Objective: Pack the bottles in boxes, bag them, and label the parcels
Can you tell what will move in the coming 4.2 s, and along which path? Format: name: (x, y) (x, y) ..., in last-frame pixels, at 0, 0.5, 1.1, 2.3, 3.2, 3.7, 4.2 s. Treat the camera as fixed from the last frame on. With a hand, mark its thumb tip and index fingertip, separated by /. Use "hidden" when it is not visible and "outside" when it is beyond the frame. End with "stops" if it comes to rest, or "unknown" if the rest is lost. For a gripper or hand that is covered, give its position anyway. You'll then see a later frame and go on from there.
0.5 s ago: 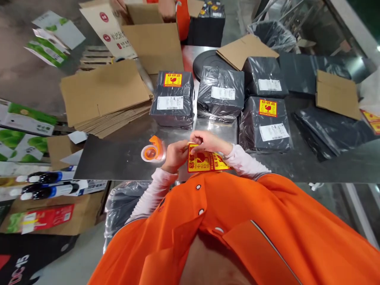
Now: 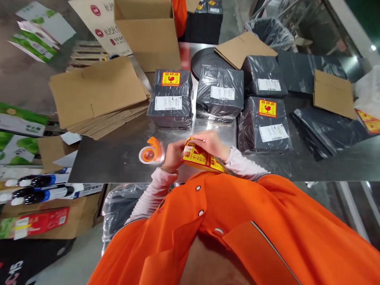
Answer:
yellow sheet of fragile stickers: (201, 157) (201, 157) (192, 142) hidden (176, 140) (189, 147) (213, 151)
yellow and red fragile sticker: (193, 153) (195, 156) (192, 140) (222, 75) stops
left hand: (195, 147)/(188, 152) (190, 147)/(194, 146) (184, 140)/(188, 139) unknown
right hand: (189, 140)/(186, 142) (193, 143)/(192, 144) (194, 137)/(195, 140) (220, 75)/(231, 67) (186, 132)/(176, 123) (198, 138)/(195, 136) (217, 147)/(219, 144)

